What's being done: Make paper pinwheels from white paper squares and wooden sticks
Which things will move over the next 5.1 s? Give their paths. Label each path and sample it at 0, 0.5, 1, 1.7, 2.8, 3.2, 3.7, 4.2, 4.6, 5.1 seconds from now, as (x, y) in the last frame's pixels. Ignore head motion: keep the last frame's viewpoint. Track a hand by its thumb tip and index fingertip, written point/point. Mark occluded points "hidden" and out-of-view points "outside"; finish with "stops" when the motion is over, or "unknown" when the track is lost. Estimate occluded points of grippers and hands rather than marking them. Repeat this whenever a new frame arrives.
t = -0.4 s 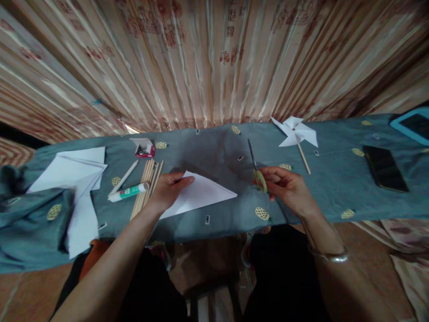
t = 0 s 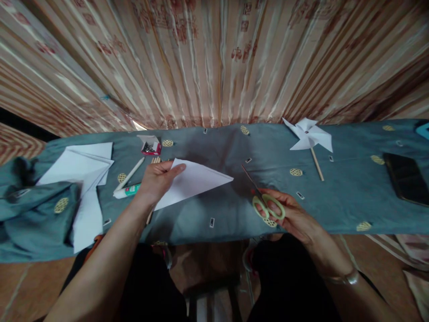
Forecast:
white paper square: (190, 182) (199, 186) (201, 191) (203, 193) (209, 200) (211, 201) (211, 202) (216, 207) (215, 207) (213, 204)
green-handled scissors: (261, 197) (258, 209) (257, 213) (256, 212) (255, 215) (254, 214) (256, 216) (252, 217) (250, 218) (248, 215)
left hand: (188, 167)/(187, 171) (196, 173)/(190, 179) (202, 178)/(201, 178) (203, 180)/(202, 181) (212, 186)/(208, 189) (214, 187)/(212, 189) (212, 187)/(212, 189) (215, 191)/(215, 193) stops
right hand: (266, 205)/(254, 194) (262, 228)/(250, 207) (259, 231)/(248, 210) (256, 231)/(248, 211) (254, 232)/(246, 215) (253, 231)/(245, 215) (256, 235)/(245, 218) (251, 236)/(243, 218) (248, 234)/(240, 216) (246, 232)/(239, 215)

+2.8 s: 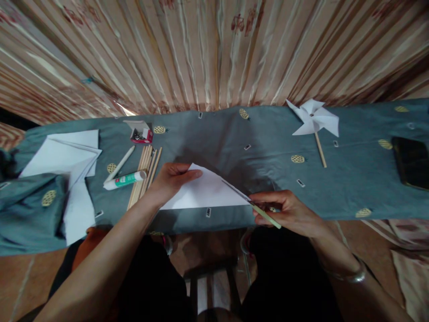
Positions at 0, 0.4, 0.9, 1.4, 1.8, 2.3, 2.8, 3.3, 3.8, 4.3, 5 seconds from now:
white paper square: (204, 190) (205, 191) (207, 192) (211, 197) (210, 197) (208, 194) (210, 195) (215, 201) (218, 202) (213, 188) (200, 191)
green-handled scissors: (252, 204) (251, 204) (254, 206) (249, 207) (247, 207) (246, 205) (247, 205) (246, 206) (248, 202) (283, 161) (283, 162)
left hand: (206, 175)/(202, 178) (209, 176)/(207, 178) (207, 176)/(208, 178) (210, 180)/(211, 182) (209, 181)/(209, 184) (207, 179)/(208, 182) (209, 180)/(209, 182) (213, 185)/(212, 190) (218, 183)/(219, 186) (215, 175)/(214, 175) (201, 167)/(199, 157)
right hand: (251, 222)/(243, 204) (250, 221)/(242, 205) (253, 225)/(242, 208) (248, 226)/(239, 207) (245, 224)/(237, 205) (243, 222)/(236, 205) (243, 220)/(238, 206) (247, 216)/(236, 201) (250, 209)/(242, 200) (284, 169)/(286, 160) (219, 184)/(215, 184)

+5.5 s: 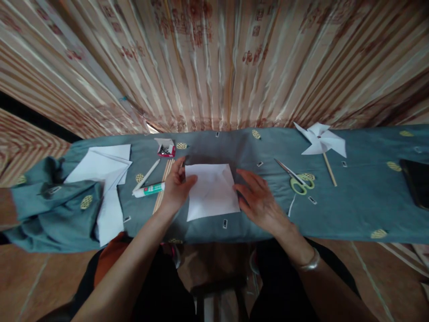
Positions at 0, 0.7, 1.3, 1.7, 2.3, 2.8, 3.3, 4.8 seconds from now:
white paper square: (212, 190) (225, 198) (220, 189) (217, 187) stops
left hand: (197, 177)/(187, 157) (199, 202)/(213, 196) (201, 202)/(205, 188) (227, 226)/(228, 201) (230, 231)/(227, 200) (230, 231)/(227, 200) (229, 227)/(226, 200) (228, 224)/(224, 198)
right hand: (244, 196)/(232, 190) (239, 213)/(227, 209) (232, 189)/(233, 189) (232, 186)/(233, 186) (233, 184)/(233, 185) (229, 189)/(233, 177) (247, 193)/(252, 176) (220, 173)/(215, 169)

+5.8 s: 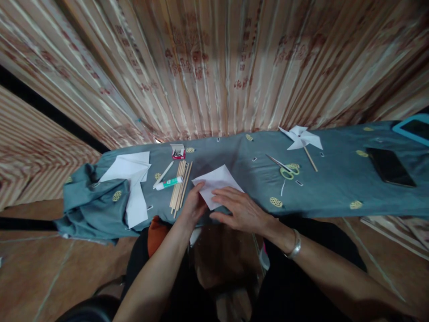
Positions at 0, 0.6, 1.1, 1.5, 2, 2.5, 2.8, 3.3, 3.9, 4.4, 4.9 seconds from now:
white paper square: (218, 185) (229, 175) (229, 172) (224, 172) (223, 169) (219, 167) (210, 151) (198, 145) (209, 147) stops
green-handled scissors: (285, 168) (285, 168) (285, 168) (284, 167) (285, 167) (279, 166) (264, 165) (237, 189) (235, 189) stops
left hand: (207, 181)/(210, 180) (216, 166)/(220, 167) (223, 164)/(220, 166) (218, 163)/(215, 164) (215, 163)/(212, 162) (207, 160)/(209, 161) (204, 161)/(200, 156) (189, 156)/(183, 147) (199, 157)/(195, 149) stops
right hand: (213, 212)/(210, 204) (243, 172)/(243, 178) (258, 168)/(253, 169) (283, 165)/(284, 164) (294, 159)/(298, 152) (281, 171)/(285, 167) (263, 170)/(263, 167) (238, 193)/(227, 189) (235, 195)/(225, 189) (233, 195)/(224, 189) (230, 195)/(224, 190)

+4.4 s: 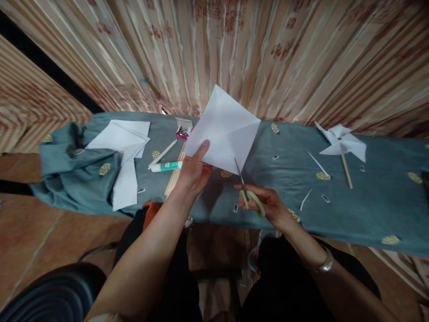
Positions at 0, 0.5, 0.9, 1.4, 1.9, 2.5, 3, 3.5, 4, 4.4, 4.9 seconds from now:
white paper square: (225, 131) (223, 132) (227, 134) (229, 137) (233, 141) (236, 144) (237, 146) (239, 147) stops
left hand: (209, 142)/(204, 130) (208, 142)/(205, 131) (212, 144)/(208, 134) (215, 145)/(210, 136) (216, 148)/(214, 139) (220, 149)/(217, 142) (223, 150)/(217, 143) (224, 151)/(219, 144) (225, 153)/(222, 148) (224, 153)/(221, 147) (224, 151)/(219, 144)
right hand: (246, 203)/(233, 189) (242, 201)/(233, 190) (244, 199)/(235, 189) (243, 200)/(236, 188) (245, 198)/(238, 187) (245, 197)/(237, 190) (245, 196)/(242, 196) stops

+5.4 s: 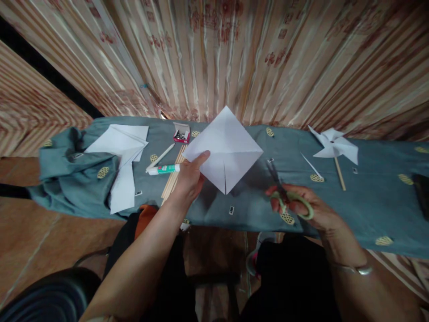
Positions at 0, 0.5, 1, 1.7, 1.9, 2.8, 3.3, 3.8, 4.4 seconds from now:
white paper square: (225, 151) (246, 185) (249, 161) (214, 141) (216, 142) (221, 145) (220, 143) (221, 143) (225, 149)
green-handled scissors: (284, 193) (280, 182) (279, 168) (242, 206) (237, 206) (237, 203) stops
left hand: (212, 152)/(206, 142) (237, 174)/(234, 172) (249, 177)/(247, 170) (221, 156)/(214, 151) (223, 157)/(216, 151) (227, 161)/(220, 155) (225, 160)/(218, 155) (221, 158)/(216, 155) (225, 163)/(219, 164)
right hand: (287, 206)/(267, 194) (264, 193)/(268, 184) (258, 176)/(265, 170) (239, 216)/(231, 211) (232, 216)/(226, 213) (231, 211)/(226, 209) stops

